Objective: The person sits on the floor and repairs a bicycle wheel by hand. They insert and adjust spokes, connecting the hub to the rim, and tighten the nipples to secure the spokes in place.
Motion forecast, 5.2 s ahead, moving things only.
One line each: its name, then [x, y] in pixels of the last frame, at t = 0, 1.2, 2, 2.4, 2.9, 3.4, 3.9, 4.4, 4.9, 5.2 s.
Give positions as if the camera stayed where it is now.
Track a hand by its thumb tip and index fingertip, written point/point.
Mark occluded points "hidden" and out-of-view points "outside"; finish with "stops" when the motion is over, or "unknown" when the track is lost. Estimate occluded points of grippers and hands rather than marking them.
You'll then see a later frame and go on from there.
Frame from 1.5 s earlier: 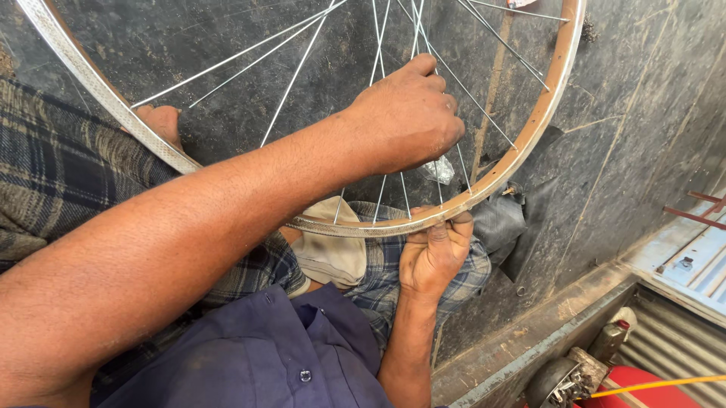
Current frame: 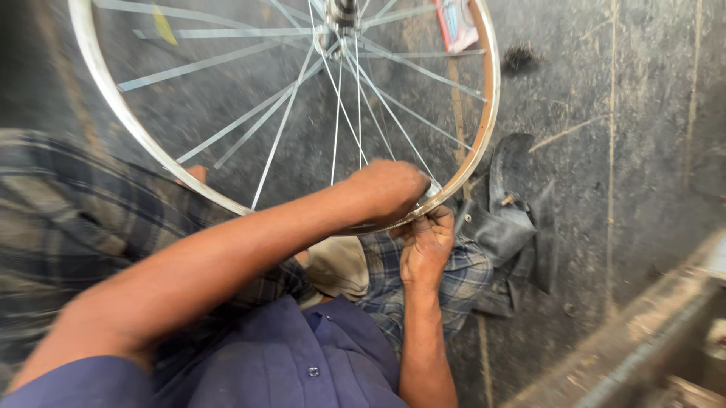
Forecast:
spoked bicycle wheel: [301, 68] [351, 84] [362, 96] [356, 96] [359, 102] [358, 101] [361, 104] [368, 103] [355, 99] [340, 83]
left hand: [403, 219]/[404, 204] [415, 212]/[410, 200] [421, 220]/[416, 209] [417, 213]/[413, 202] [418, 214]/[413, 206] [417, 208]/[409, 199] [416, 213]/[416, 199] [421, 212]/[419, 200] [402, 215]/[400, 206] [390, 214]/[389, 205]
right hand: [419, 210]/[424, 208] [424, 221]/[424, 218] [428, 228]/[433, 225] [424, 229]/[426, 223] [425, 228]/[425, 220] [424, 226]/[423, 220] [424, 224]/[422, 221] [427, 225]/[426, 223] [418, 231]/[418, 224] [425, 213]/[426, 203]

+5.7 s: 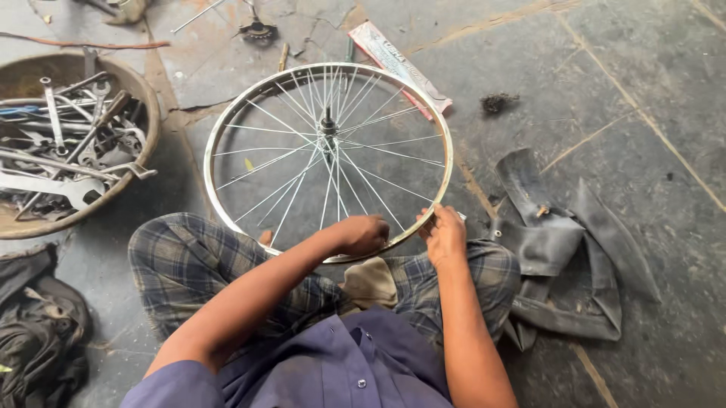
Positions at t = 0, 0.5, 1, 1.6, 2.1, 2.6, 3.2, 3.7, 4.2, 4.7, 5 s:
spoked bicycle wheel: [328, 156] [341, 149] [339, 151] [333, 154] [332, 150] [334, 150] [331, 144] [330, 144] [328, 149] [326, 154] [319, 151]
left hand: [384, 238]/[384, 234] [372, 155]/[365, 153] [381, 138]/[384, 148] [363, 139]/[373, 148] [363, 135]/[369, 141] [371, 157]/[374, 147] [377, 144]/[381, 144] [390, 167]/[395, 166] [383, 190]/[365, 170] [377, 225]/[386, 218] [381, 225]/[386, 223]
right hand: [439, 197]/[438, 200] [438, 200]/[437, 203] [438, 199]/[436, 203] [421, 214]/[420, 228] [416, 214]/[417, 226] [421, 211]/[419, 223] [416, 208]/[414, 220] [430, 201]/[414, 222] [430, 201]/[414, 221] [432, 200]/[414, 222] [438, 199]/[424, 211]

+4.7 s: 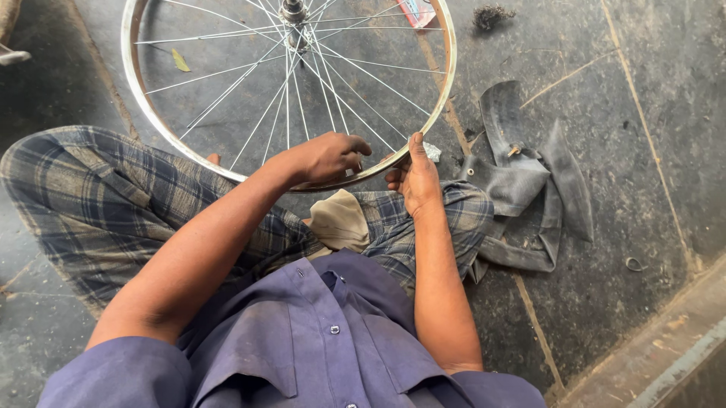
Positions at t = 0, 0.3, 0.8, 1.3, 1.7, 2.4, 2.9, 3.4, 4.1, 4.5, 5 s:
spoked bicycle wheel: [290, 57] [279, 49] [270, 49] [270, 56] [298, 47] [290, 43] [282, 50] [278, 60] [265, 80] [280, 84] [281, 85]
small clear packet of spoke nipples: [431, 152] [431, 152] [431, 152] [410, 148] hidden hidden hidden hidden [424, 115] stops
left hand: [354, 161]/[362, 151] [357, 161]/[362, 157] [354, 161]/[357, 161] [346, 164]/[350, 162] [354, 160]/[355, 161] [350, 159]/[352, 160] [350, 159]/[350, 153] [348, 154]/[346, 151] [335, 143]/[341, 138] [344, 146]/[347, 137] [347, 148]/[345, 133]
right hand: [421, 137]/[392, 158] [426, 135]/[403, 145] [431, 170]/[454, 152] [419, 150]/[432, 135] [422, 142]/[427, 138] [404, 131]/[391, 109] [389, 133]/[387, 132] [396, 130]/[395, 126] [412, 179]/[416, 175] [365, 175]/[369, 169] [368, 170]/[371, 164]

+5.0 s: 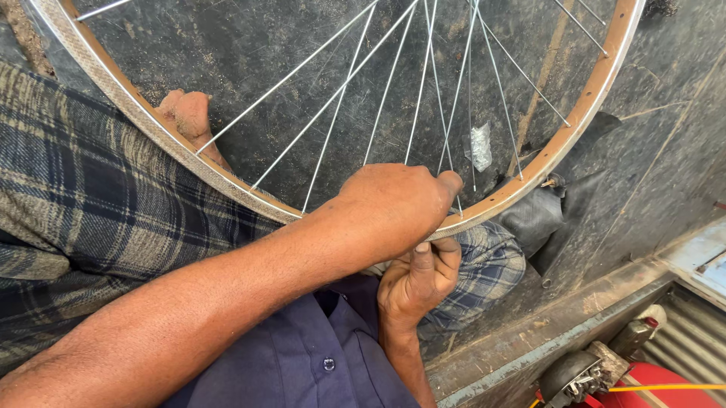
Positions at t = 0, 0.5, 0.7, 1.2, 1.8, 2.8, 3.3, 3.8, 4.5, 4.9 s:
spoked bicycle wheel: [357, 68] [359, 72] [360, 73] [356, 71] [358, 70] [365, 51] [405, 17] [421, 63] [407, 62] [407, 69]
left hand: [431, 222]/[430, 196] [431, 223]/[430, 196] [431, 223]/[431, 195] [433, 221]/[429, 194] [435, 221]/[431, 192] [433, 211]/[443, 192] [412, 231]/[414, 227] [407, 236]/[420, 218] [407, 241]/[414, 222] [407, 240]/[414, 226]
right hand: [426, 242]/[429, 232] [428, 242]/[431, 233] [421, 241]/[425, 238] [418, 237]/[429, 229] [424, 237]/[430, 231] [423, 241]/[433, 236] [393, 240]/[398, 238] [394, 232]/[395, 230] [371, 200]/[372, 197] [374, 208]/[373, 206]

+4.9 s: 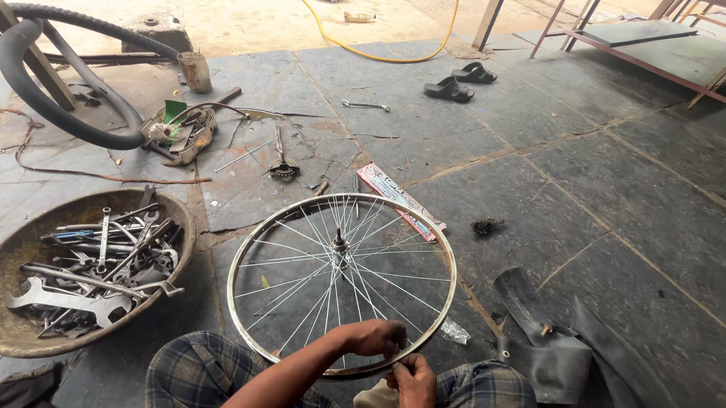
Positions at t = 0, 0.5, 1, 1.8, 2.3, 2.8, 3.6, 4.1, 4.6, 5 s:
spoked bicycle wheel: [341, 278] [340, 277] [340, 277] [340, 275] [340, 275] [341, 273] [341, 273] [343, 275] [330, 277] [326, 281]
left hand: [393, 354]/[400, 346] [392, 356]/[400, 346] [393, 356]/[399, 347] [393, 354]/[399, 346] [393, 352]/[398, 344] [391, 349]/[398, 342] [392, 352]/[397, 341] [385, 368]/[393, 358] [371, 360]/[376, 352] [371, 324]/[367, 318]
right hand: [396, 361]/[397, 361] [394, 361]/[394, 362] [394, 362]/[392, 362] [396, 360]/[395, 359] [396, 360]/[394, 359] [394, 361]/[394, 356] [397, 361]/[395, 359] [399, 376]/[399, 373] [457, 323]/[458, 314] [447, 320]/[452, 315]

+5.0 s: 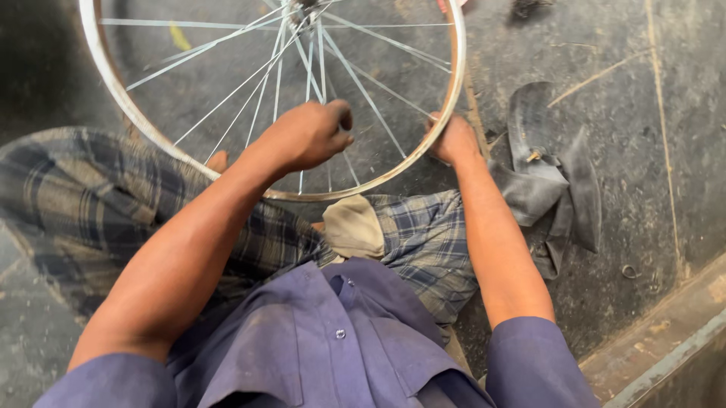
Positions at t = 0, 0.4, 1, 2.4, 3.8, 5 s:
spoked bicycle wheel: [281, 54] [276, 56] [275, 38] [275, 47] [268, 74] [263, 62]
left hand: [348, 140]/[341, 127] [346, 129]/[342, 125] [345, 137]/[341, 126] [360, 130]/[352, 108] [370, 138]/[357, 110] [364, 122]/[362, 114]
right hand: [426, 133]/[433, 127] [448, 117]/[446, 112] [465, 102]/[472, 103] [397, 177]/[393, 173] [400, 165]/[406, 162] [402, 166]/[407, 162]

